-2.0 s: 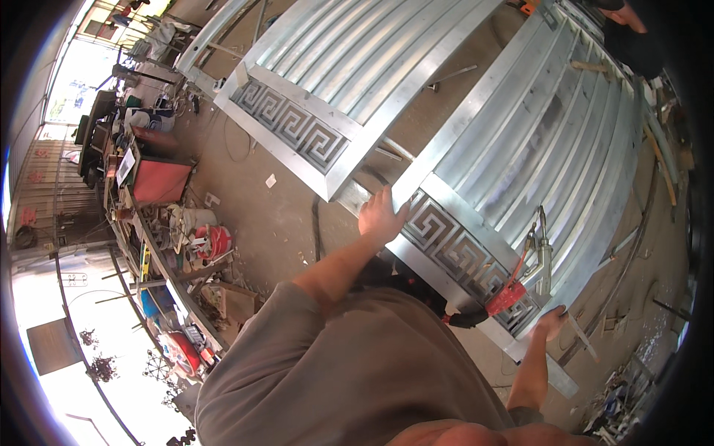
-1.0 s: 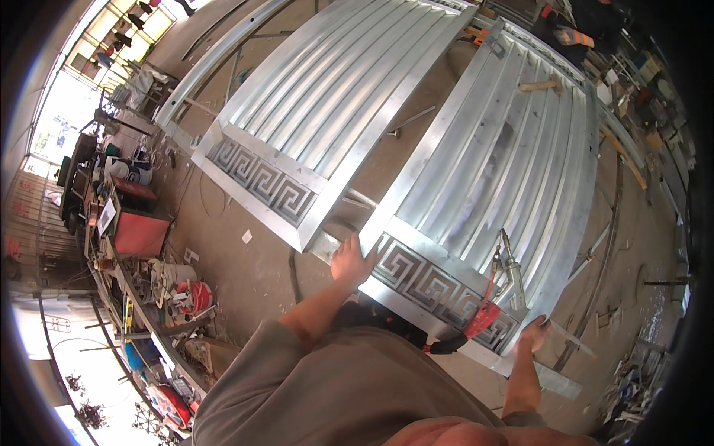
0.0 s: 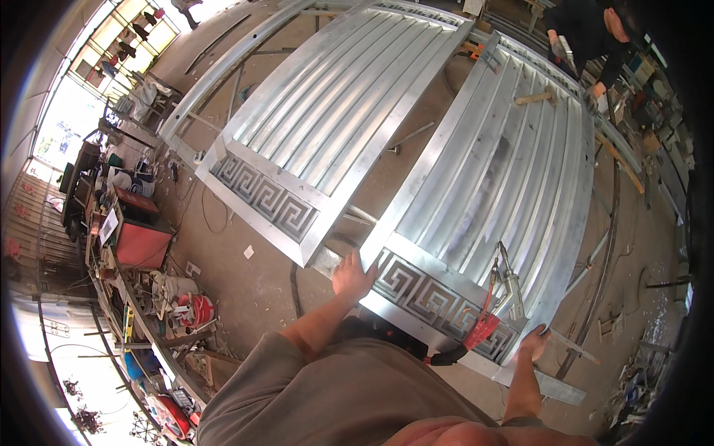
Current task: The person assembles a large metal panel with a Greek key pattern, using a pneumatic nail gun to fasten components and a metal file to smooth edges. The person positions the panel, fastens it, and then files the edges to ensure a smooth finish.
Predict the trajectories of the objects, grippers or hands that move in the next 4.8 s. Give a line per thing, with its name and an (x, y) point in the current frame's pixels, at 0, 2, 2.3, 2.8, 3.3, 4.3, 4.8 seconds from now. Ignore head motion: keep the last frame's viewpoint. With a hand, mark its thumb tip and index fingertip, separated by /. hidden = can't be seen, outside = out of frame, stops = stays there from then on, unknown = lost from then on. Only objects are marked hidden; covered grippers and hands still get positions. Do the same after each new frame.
left hand: (375, 265)/(355, 250) (365, 265)/(344, 247) (361, 263)/(340, 245) (356, 257)/(334, 240) (358, 255)/(334, 241) (359, 257)/(336, 245) (361, 258)/(337, 246)

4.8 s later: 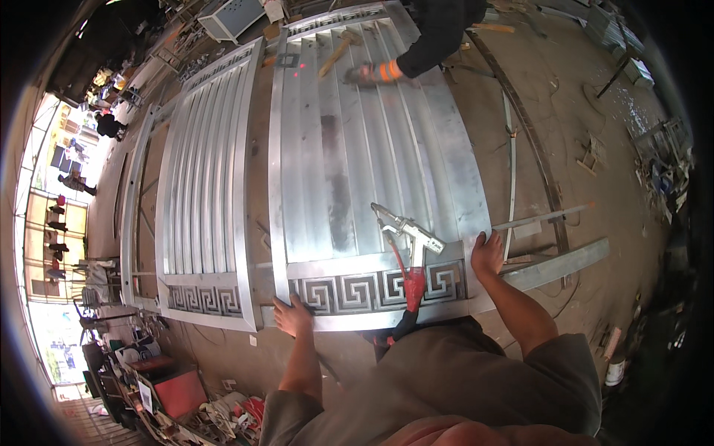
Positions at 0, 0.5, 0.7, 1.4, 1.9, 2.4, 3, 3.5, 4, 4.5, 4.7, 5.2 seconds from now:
left hand: (293, 296)/(272, 299) (293, 295)/(273, 299) (294, 295)/(274, 299) (294, 295)/(273, 298) (293, 295)/(274, 298) (296, 295)/(276, 298) (306, 300)/(279, 292) (304, 305)/(279, 294) (298, 283)/(280, 284) stops
right hand: (482, 234)/(492, 234) (483, 234)/(493, 233) (483, 234)/(493, 233) (483, 233)/(493, 233) (484, 233)/(494, 233) (486, 231)/(496, 230) (470, 289)/(488, 279) (455, 301)/(461, 296) (444, 300)/(440, 310) (451, 303)/(446, 314) (453, 302)/(449, 312) (439, 272)/(447, 269)

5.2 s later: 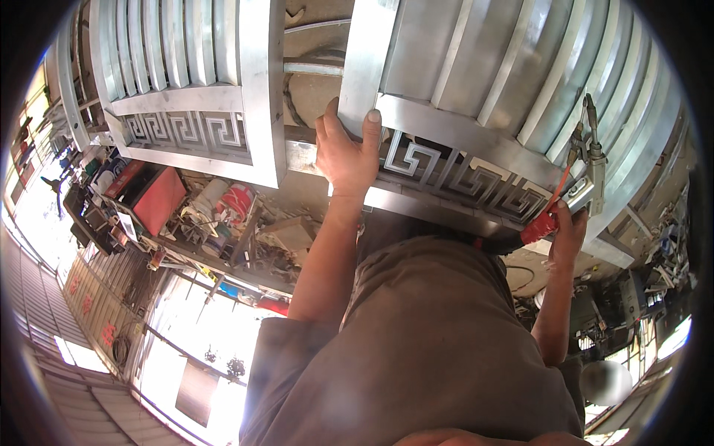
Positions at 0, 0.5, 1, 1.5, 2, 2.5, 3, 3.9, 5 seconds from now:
silver welding gun with red handle: (583, 186) (563, 297) (270, 230) (241, 173) (243, 168) (222, 158) (210, 153) (264, 180) (386, 320)
left hand: (380, 115)/(331, 101) (370, 121)/(340, 99) (370, 329)/(393, 311) (341, 322)/(357, 320) (341, 318)/(359, 315) (339, 311)/(357, 309) (337, 312)/(356, 311) (338, 309)/(362, 306) (342, 256)/(367, 239)
right hand: (563, 203)/(566, 199) (540, 301)/(563, 255) (377, 282)/(420, 248) (362, 249)/(371, 234) (360, 247)/(370, 232) (347, 240)/(362, 229) (345, 237)/(354, 230) (343, 244)/(392, 221) (341, 268)/(395, 240)

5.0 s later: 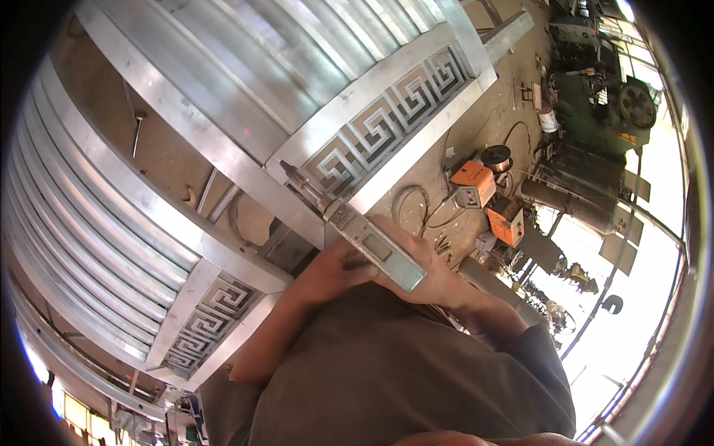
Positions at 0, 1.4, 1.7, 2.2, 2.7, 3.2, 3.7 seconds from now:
silver welding gun with red handle: (366, 237) (369, 215) (404, 188) (456, 93) (412, 22) (397, 22) (390, 17)
left hand: (372, 272)/(374, 245) (329, 218)/(317, 197) (268, 201)/(261, 180) (237, 192)/(225, 192) (347, 247)/(341, 258) (337, 241)/(334, 244) (336, 236)/(335, 240)
right hand: (370, 273)/(368, 216) (368, 244)/(365, 191) (394, 224)/(399, 172) (455, 111)/(441, 111) (421, 23)/(403, 35) (411, 29)/(396, 36) (405, 35)/(405, 27)

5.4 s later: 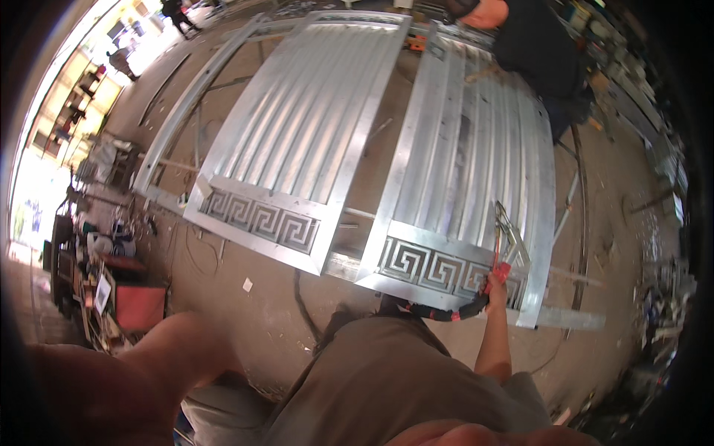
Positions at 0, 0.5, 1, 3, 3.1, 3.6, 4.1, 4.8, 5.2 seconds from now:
silver welding gun with red handle: (513, 249) (512, 244) (520, 245) (332, 339) (448, 328) (619, 316) (624, 272) (568, 250) (564, 251)
right hand: (491, 274)/(490, 276) (490, 271)/(490, 272) (487, 276)/(489, 275) (354, 412)/(353, 392) (412, 410)/(411, 387) (561, 376)/(570, 359) (606, 311)/(605, 306) (571, 263)/(572, 266) (568, 261)/(568, 264)

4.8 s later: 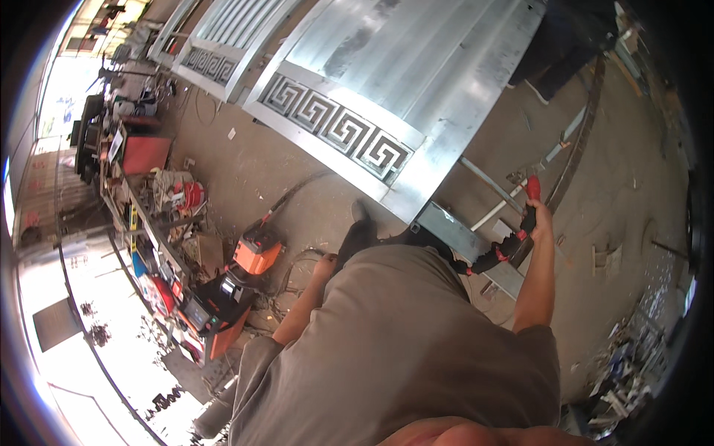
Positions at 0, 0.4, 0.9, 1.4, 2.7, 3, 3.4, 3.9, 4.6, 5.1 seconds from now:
silver welding gun with red handle: (530, 178) (524, 177) (508, 185) hidden hidden hidden hidden hidden hidden hidden
glasses: hidden hidden hidden hidden hidden hidden hidden hidden (168, 244) (123, 212)
left hand: (336, 257)/(336, 254) (340, 259)/(341, 256) (329, 258)/(331, 255) (301, 263)/(303, 261) (254, 238)/(259, 237) (238, 230)/(244, 230) (210, 219)/(217, 222) (153, 245)/(156, 248) (170, 244)/(172, 245) (120, 211)/(122, 211)
right hand: (528, 198)/(528, 204) (526, 194)/(525, 198) (529, 197)/(539, 192) (391, 133)/(396, 130) (239, 171)/(245, 169) (228, 168)/(233, 167) (205, 155)/(209, 155) (195, 144)/(199, 143) (192, 183)/(199, 179) (152, 194)/(157, 189)

